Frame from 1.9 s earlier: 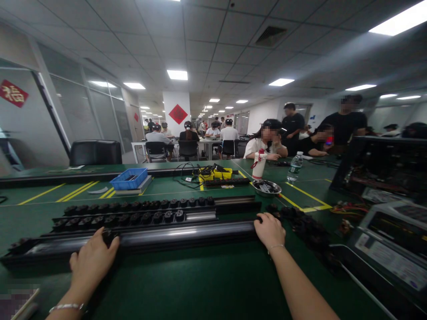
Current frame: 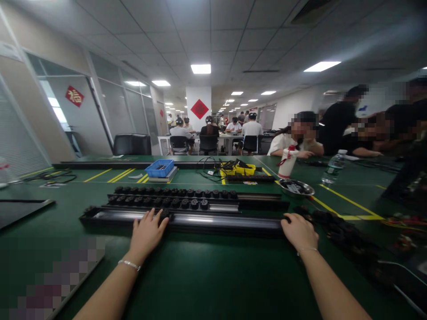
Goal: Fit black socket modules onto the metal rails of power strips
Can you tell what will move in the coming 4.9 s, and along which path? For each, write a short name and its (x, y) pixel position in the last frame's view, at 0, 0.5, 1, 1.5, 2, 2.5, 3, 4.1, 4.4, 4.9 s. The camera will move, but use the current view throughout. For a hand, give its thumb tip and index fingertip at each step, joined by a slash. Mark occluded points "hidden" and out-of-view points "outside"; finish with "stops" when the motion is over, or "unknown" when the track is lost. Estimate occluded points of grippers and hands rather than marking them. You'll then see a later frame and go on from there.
black socket module: (166, 216) (169, 215) (176, 216) (180, 217) (186, 216) (191, 217) (195, 217) (201, 217) stops
left hand: (165, 221)/(161, 211) (169, 221)/(166, 211) (176, 222)/(174, 212) (180, 223)/(177, 212) (188, 225)/(184, 213) (195, 227)/(189, 212) (198, 229)/(191, 213) (203, 231)/(197, 214) stops

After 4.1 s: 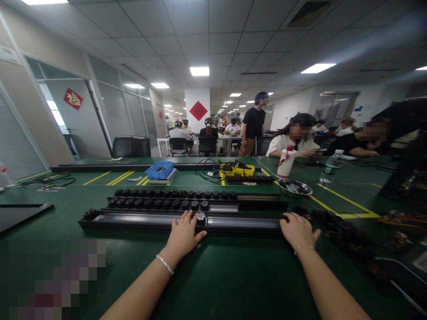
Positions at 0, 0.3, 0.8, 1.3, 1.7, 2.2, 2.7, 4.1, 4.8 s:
black socket module: (202, 218) (203, 218) (203, 217) (207, 218) (210, 219) (209, 221) (211, 218) (229, 218) (234, 217)
right hand: (285, 218)/(283, 214) (285, 218)/(283, 215) (285, 218)/(282, 214) (285, 218)/(282, 214) (263, 216)/(261, 208) (213, 234)/(206, 221) (216, 235)/(209, 223) (223, 227)/(223, 224) (227, 225)/(226, 223)

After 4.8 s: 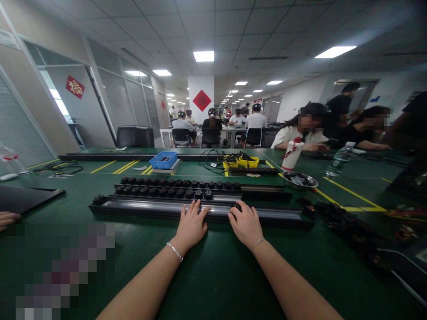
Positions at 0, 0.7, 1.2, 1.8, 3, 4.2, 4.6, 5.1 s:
black socket module: (238, 207) (241, 209) (244, 209) (250, 209) (263, 209) (275, 208) (276, 209) (281, 209)
right hand: (231, 214)/(229, 213) (240, 210)/(238, 204) (244, 210)/(242, 204) (247, 209)/(246, 205) (260, 210)/(263, 201) (269, 210)/(275, 205) (271, 210)/(277, 206) (274, 210)/(282, 206)

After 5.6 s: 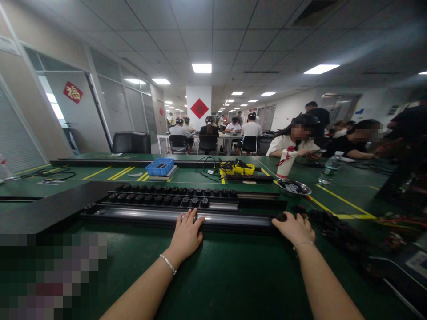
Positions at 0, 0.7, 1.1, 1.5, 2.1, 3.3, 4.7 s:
black socket module: (282, 217) (286, 217) (289, 217) (294, 218) (297, 218) (303, 220) (310, 220)
right hand: (274, 217)/(284, 213) (278, 217)/(289, 213) (281, 218)/(292, 213) (286, 218)/(295, 213) (289, 219)/(296, 214) (295, 219)/(301, 218) (303, 221)/(308, 220)

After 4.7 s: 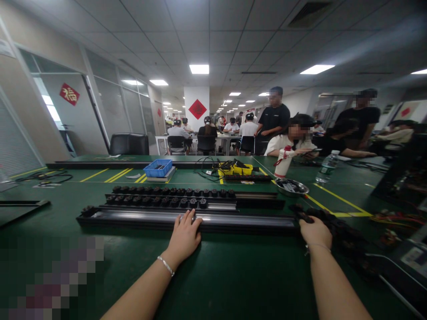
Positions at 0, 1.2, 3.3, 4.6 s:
black socket module: (88, 212) (88, 212) hidden (126, 212)

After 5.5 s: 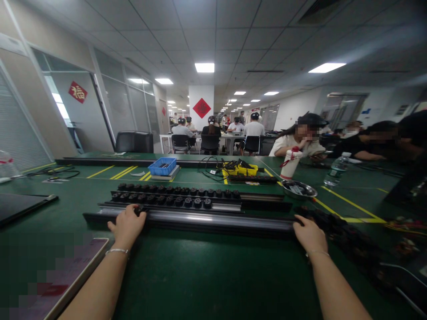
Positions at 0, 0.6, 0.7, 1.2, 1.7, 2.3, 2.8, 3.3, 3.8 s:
black socket module: (139, 210) (142, 210) (142, 210) (146, 210) (149, 211) (153, 212) (162, 214) (163, 212) (166, 213)
left hand: (142, 211)/(137, 208) (146, 211)/(140, 208) (146, 211)/(141, 208) (149, 212)/(145, 209) (154, 212)/(146, 211) (158, 212)/(150, 214) (157, 211)/(155, 214) (155, 214)/(158, 209) (158, 213)/(160, 215)

